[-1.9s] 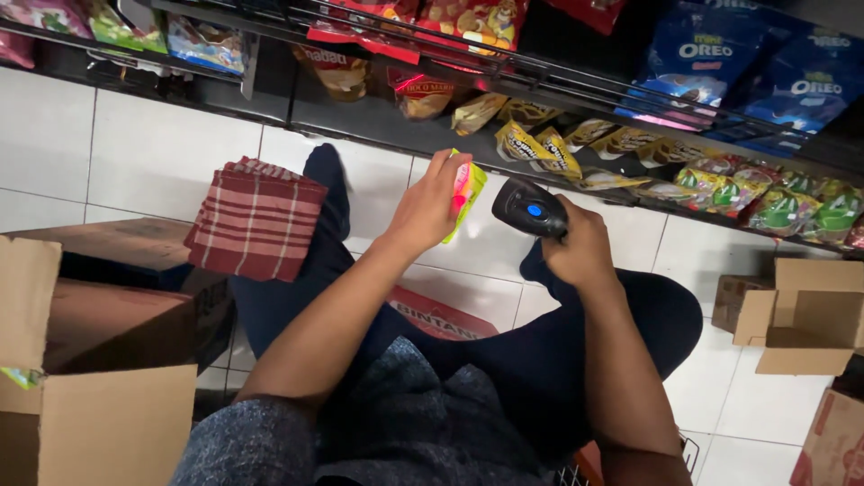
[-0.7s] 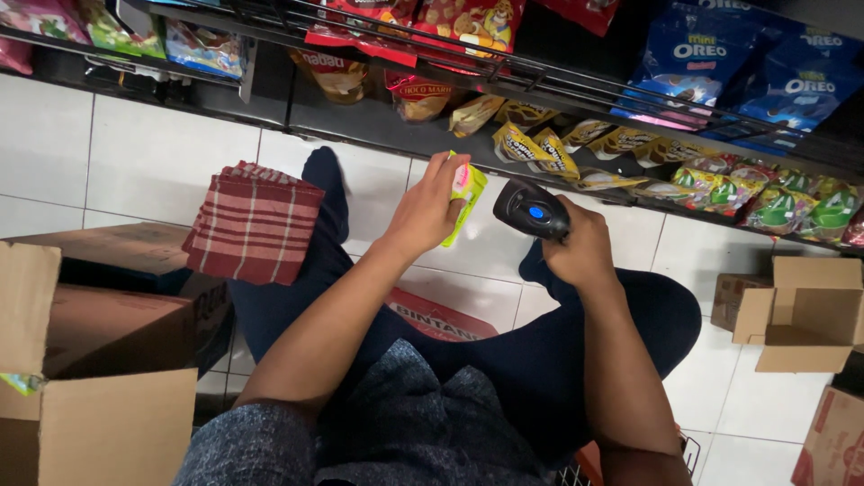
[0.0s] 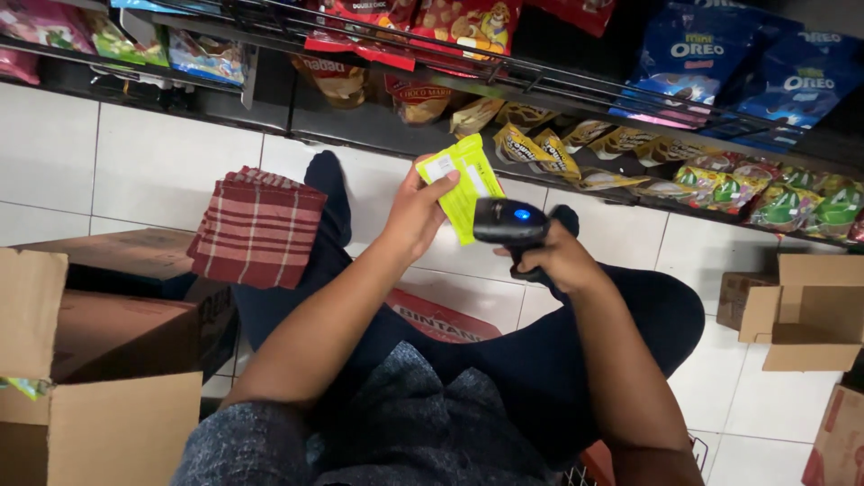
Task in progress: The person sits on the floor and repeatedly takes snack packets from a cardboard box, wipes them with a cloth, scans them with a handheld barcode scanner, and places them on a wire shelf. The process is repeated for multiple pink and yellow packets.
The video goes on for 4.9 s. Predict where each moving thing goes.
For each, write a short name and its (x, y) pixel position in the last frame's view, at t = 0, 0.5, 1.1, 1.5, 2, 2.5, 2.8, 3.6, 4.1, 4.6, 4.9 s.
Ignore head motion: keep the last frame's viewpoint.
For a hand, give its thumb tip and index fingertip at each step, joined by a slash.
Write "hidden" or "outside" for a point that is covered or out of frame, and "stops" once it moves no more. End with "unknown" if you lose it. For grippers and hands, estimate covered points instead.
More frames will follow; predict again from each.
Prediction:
lime-green Nabati wafer packet: (460, 185) (514, 217) (502, 219) (468, 170) (465, 170) (470, 173) (476, 172) (475, 196) (486, 187) (474, 221) (478, 190)
black handheld barcode scanner: (514, 227) (585, 188) (575, 184) (533, 228) (539, 228) (554, 188) (664, 57) (668, 44) stops
left hand: (453, 175)/(447, 157) (486, 227)/(483, 176) (479, 272)/(517, 227) (469, 222)/(475, 158) (466, 223)/(471, 156) (473, 222)/(479, 167) (477, 220)/(482, 167) (473, 192)/(472, 175) (448, 170)/(433, 149) (456, 221)/(459, 208) (449, 196)/(449, 171)
right hand: (525, 269)/(504, 224) (570, 236)/(576, 187) (561, 229)/(562, 202) (553, 251)/(542, 220) (556, 253)/(544, 218) (554, 237)/(580, 197) (650, 116)/(702, 59) (467, 261)/(491, 196) (512, 193)/(505, 188) (516, 219)/(506, 216) (570, 204)/(530, 202)

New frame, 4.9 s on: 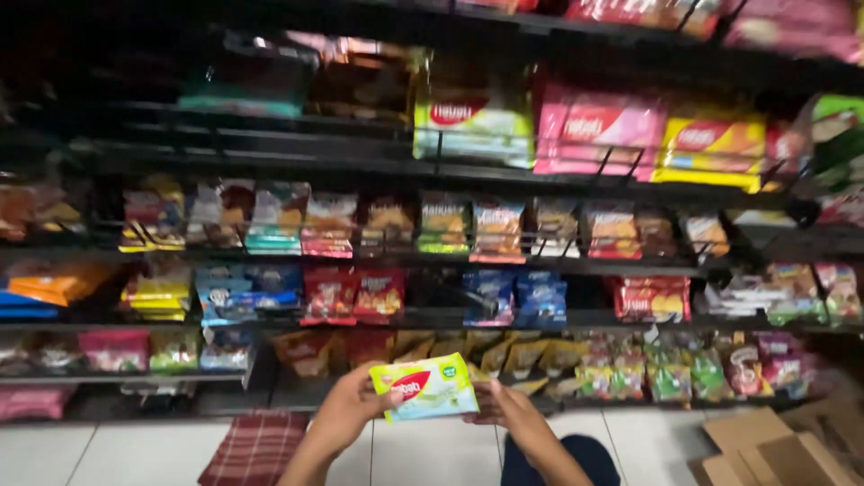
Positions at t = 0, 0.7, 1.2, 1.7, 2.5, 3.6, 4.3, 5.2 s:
lime-green Nabati wafer packet: (424, 387) (474, 57) (470, 54) (472, 53) hidden hidden hidden hidden
red plaid cloth: (255, 450) (255, 450) (255, 450) (255, 450) (255, 450) (255, 450) (328, 323) (404, 332)
lime-green Nabati wafer packet: hidden hidden hidden hidden outside outside (344, 347) (429, 389)
left hand: (399, 393)/(397, 376) (425, 57)/(408, 22) (427, 62)/(397, 43) (440, 58)/(390, 41) (23, 477)/outside outside (328, 349)/(353, 326) (405, 334)/(440, 331)
right hand: (496, 383)/(472, 392) (554, 314)/(519, 315) (536, 306)/(509, 308) (539, 304)/(508, 302) (374, 362)/(368, 356) (245, 459)/(203, 409) (378, 335)/(373, 329) (436, 364)/(425, 334)

